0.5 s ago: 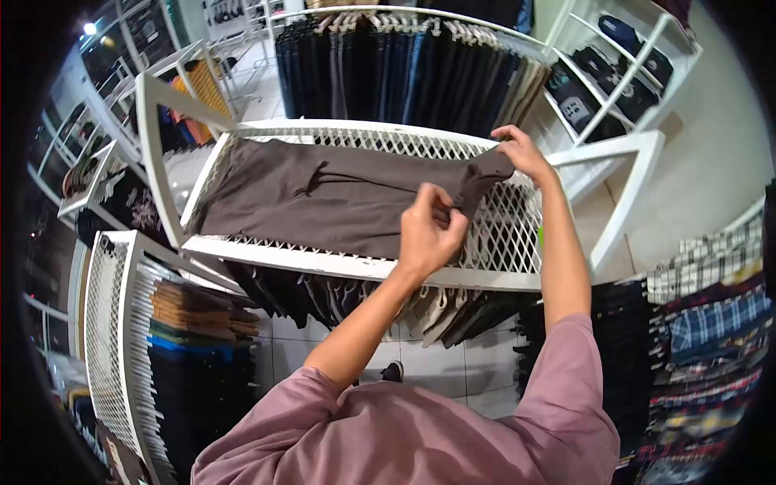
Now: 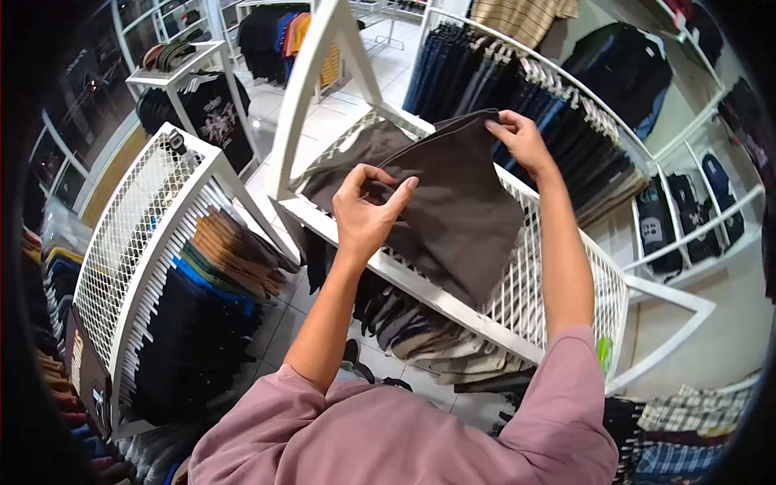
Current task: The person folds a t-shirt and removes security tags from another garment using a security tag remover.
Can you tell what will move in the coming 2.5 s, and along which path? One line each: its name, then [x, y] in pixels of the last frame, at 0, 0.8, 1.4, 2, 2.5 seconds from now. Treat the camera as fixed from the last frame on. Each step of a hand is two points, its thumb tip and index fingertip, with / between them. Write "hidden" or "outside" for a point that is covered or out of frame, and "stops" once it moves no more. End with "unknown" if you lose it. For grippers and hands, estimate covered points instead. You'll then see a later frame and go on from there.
dark brown t-shirt with pink logo: [436, 206] [384, 199] [441, 174] [553, 213] [493, 270]
left hand: [405, 182]/[390, 185] [315, 193]/[302, 188] [346, 142]/[331, 122] [518, 97]/[540, 47] [415, 350]/[435, 319]
right hand: [485, 123]/[484, 123] [382, 126]/[393, 121] [560, 121]/[559, 115] [649, 193]/[658, 177] [521, 355]/[528, 344]

